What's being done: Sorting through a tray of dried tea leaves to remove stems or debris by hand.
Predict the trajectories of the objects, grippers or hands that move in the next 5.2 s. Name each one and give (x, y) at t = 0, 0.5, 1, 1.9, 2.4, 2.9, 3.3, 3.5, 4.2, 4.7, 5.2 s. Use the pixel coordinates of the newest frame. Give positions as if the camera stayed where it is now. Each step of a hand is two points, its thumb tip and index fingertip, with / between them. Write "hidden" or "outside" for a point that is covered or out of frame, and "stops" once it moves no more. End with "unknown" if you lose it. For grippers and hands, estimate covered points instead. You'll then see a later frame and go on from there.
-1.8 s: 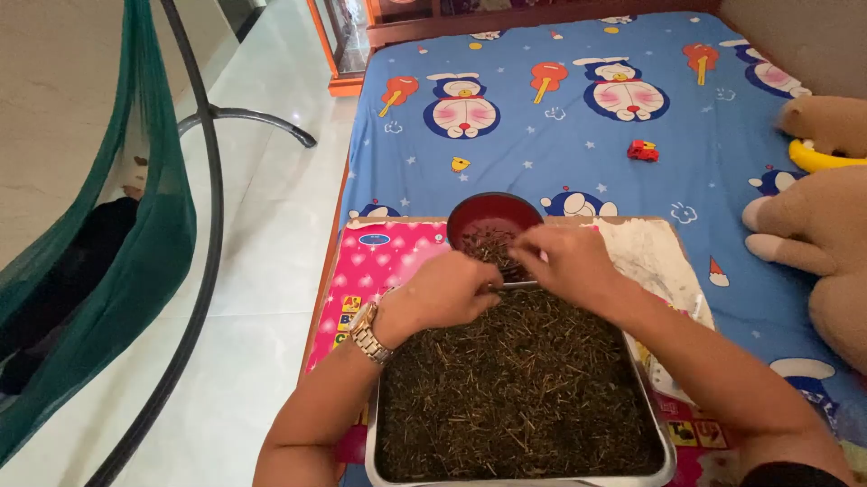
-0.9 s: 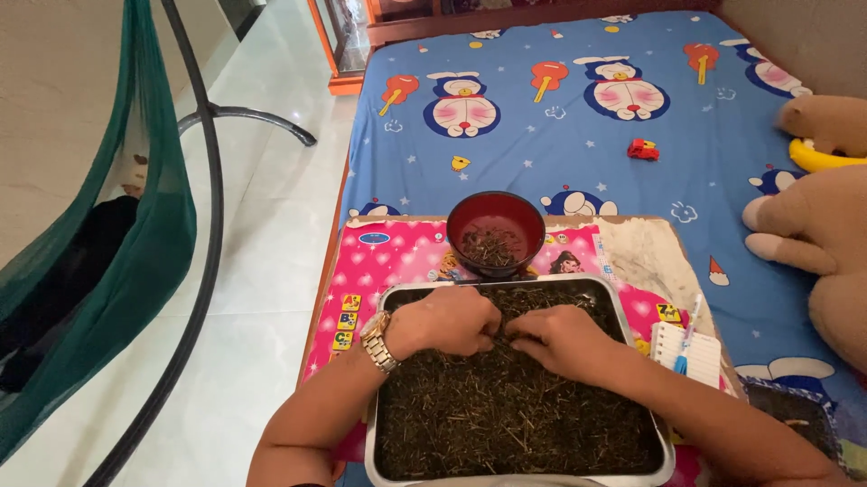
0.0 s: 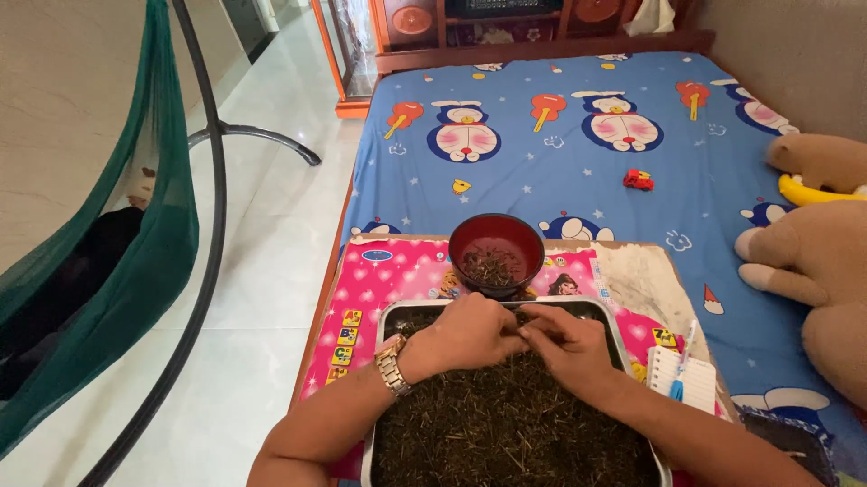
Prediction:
dried tea stem: hidden hidden hidden (515, 355) (502, 276) hidden hidden hidden hidden hidden hidden
left hand: (524, 343)/(513, 338) (498, 313)/(501, 314) (489, 361)/(485, 349) (482, 364)/(480, 360) (488, 377)/(486, 361) (491, 381)/(482, 374) (491, 364)/(484, 362) (499, 371)/(486, 361) (487, 330)/(482, 337) (485, 293)/(487, 283) (481, 358)/(478, 348)
right hand: (527, 328)/(521, 307) (518, 331)/(515, 314) (515, 376)/(523, 363) (519, 358)/(523, 352) (506, 292)/(505, 279) (528, 375)/(534, 370) (527, 373)/(528, 365) (523, 368)/(527, 368) (517, 347)/(516, 345) (530, 304)/(521, 297) (537, 380)/(543, 361)

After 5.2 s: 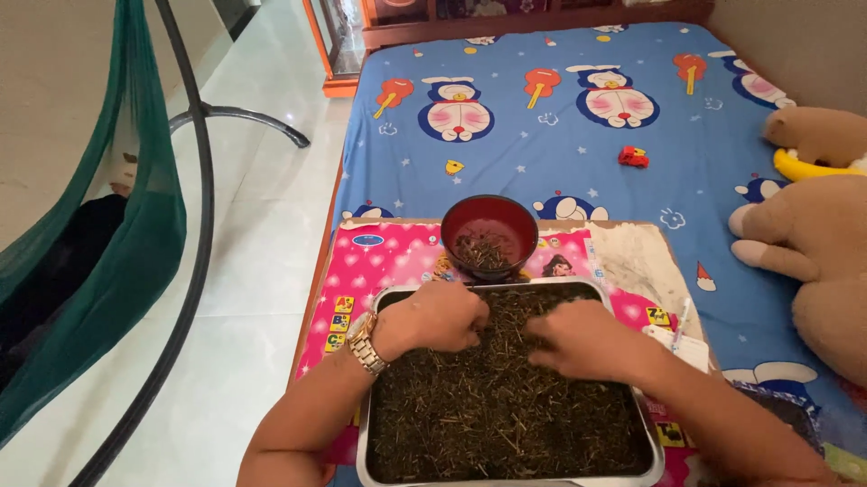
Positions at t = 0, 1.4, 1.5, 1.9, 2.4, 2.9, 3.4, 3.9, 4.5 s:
dried tea stem: hidden hidden hidden hidden hidden hidden (494, 339) (483, 260) hidden
left hand: (477, 343)/(474, 332) (494, 374)/(486, 358) (495, 374)/(486, 361) (499, 333)/(490, 318) (488, 294)/(489, 294) (489, 356)/(482, 339) (489, 344)/(479, 344) (478, 266)/(482, 257) (475, 339)/(474, 324)
right hand: (534, 363)/(540, 344) (521, 351)/(519, 340) (522, 347)/(522, 344) (513, 337)/(517, 339) (514, 331)/(517, 327) (513, 354)/(516, 350) (512, 349)/(515, 350) (518, 321)/(523, 317) (517, 337)/(522, 315)

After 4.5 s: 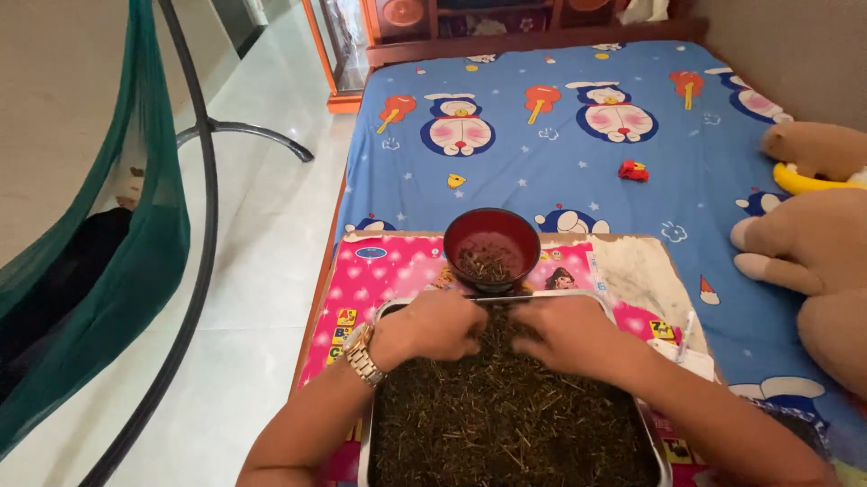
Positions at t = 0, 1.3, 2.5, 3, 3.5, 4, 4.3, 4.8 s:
dried tea stem: hidden hidden (512, 363) (501, 269) hidden hidden hidden hidden
dried tea stem: hidden hidden hidden hidden hidden (529, 337) (525, 301) hidden
left hand: (476, 352)/(474, 338) (501, 359)/(489, 360) (489, 387)/(484, 381) (500, 273)/(505, 265) (494, 371)/(493, 361) (530, 346)/(512, 345) (516, 322)/(512, 325) (487, 343)/(488, 336)
right hand: (517, 350)/(523, 328) (523, 371)/(521, 368) (524, 361)/(523, 360) (514, 388)/(519, 373) (518, 372)/(521, 373) (535, 352)/(524, 316) (529, 352)/(543, 289) (518, 375)/(522, 359)

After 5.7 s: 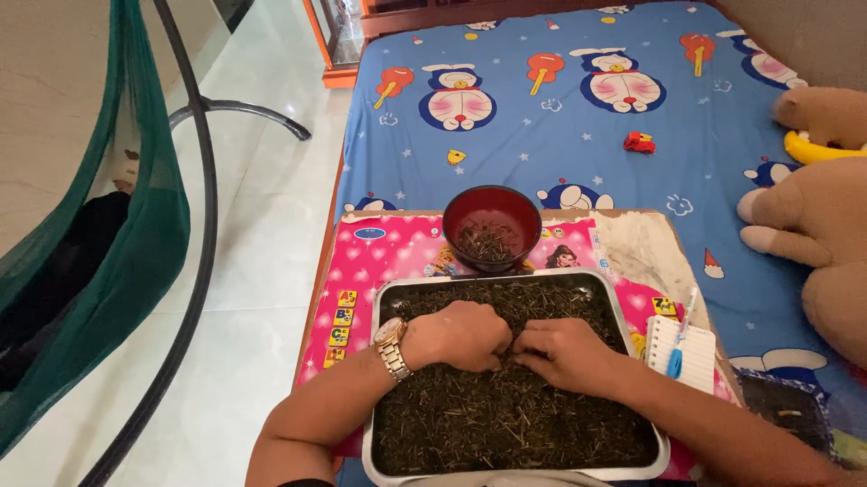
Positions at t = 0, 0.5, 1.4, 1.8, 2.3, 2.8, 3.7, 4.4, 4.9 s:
dried tea stem: hidden hidden hidden hidden hidden (512, 343) (495, 243) hidden hidden
left hand: (498, 364)/(488, 356) (493, 332)/(485, 330) (509, 316)/(506, 314) (497, 293)/(501, 269) (492, 358)/(488, 353) (494, 373)/(493, 354) (494, 249)/(496, 241) (492, 360)/(479, 347) (494, 335)/(498, 336)
right hand: (515, 358)/(521, 355) (516, 356)/(522, 356) (528, 327)/(530, 307) (512, 362)/(514, 335) (518, 347)/(524, 350) (518, 370)/(522, 349) (517, 348)/(518, 345) (531, 344)/(535, 336) (518, 341)/(518, 328)

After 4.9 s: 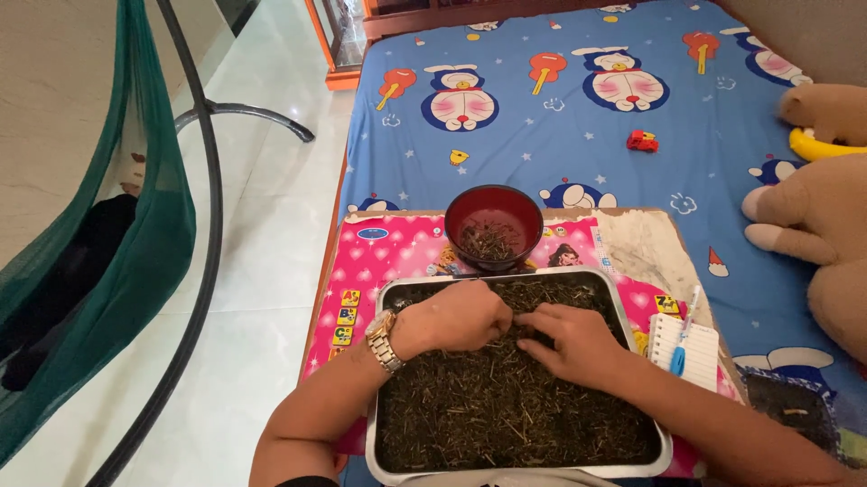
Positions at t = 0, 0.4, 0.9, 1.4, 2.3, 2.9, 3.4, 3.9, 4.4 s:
dried tea stem: hidden hidden hidden hidden hidden hidden (519, 345) (503, 242) hidden
left hand: (497, 333)/(501, 334) (482, 257)/(493, 234) (495, 361)/(489, 346) (518, 321)/(497, 301) (503, 280)/(501, 276) (512, 282)/(488, 268) (500, 363)/(503, 327) (497, 358)/(498, 333) (484, 378)/(481, 365)
right hand: (520, 339)/(520, 326) (517, 352)/(518, 336) (523, 337)/(522, 335) (523, 346)/(523, 341) (530, 338)/(532, 336) (522, 342)/(527, 341) (519, 344)/(519, 344) (510, 253)/(503, 237) (525, 372)/(524, 362)

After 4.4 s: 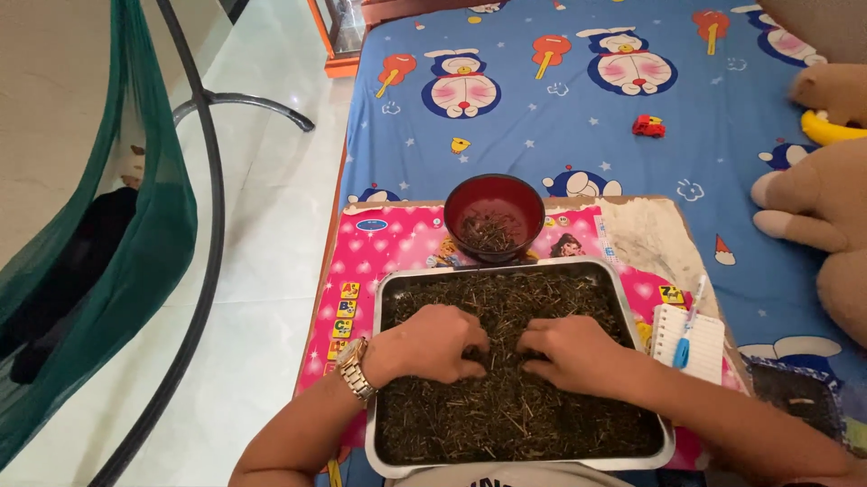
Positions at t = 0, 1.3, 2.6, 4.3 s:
left hand: (484, 370)/(482, 357) (489, 337)/(482, 331) (497, 354)/(487, 343) (497, 360)/(487, 343)
right hand: (526, 364)/(525, 353) (509, 268)/(500, 241) (528, 353)/(531, 349) (759, 235)/(754, 217)

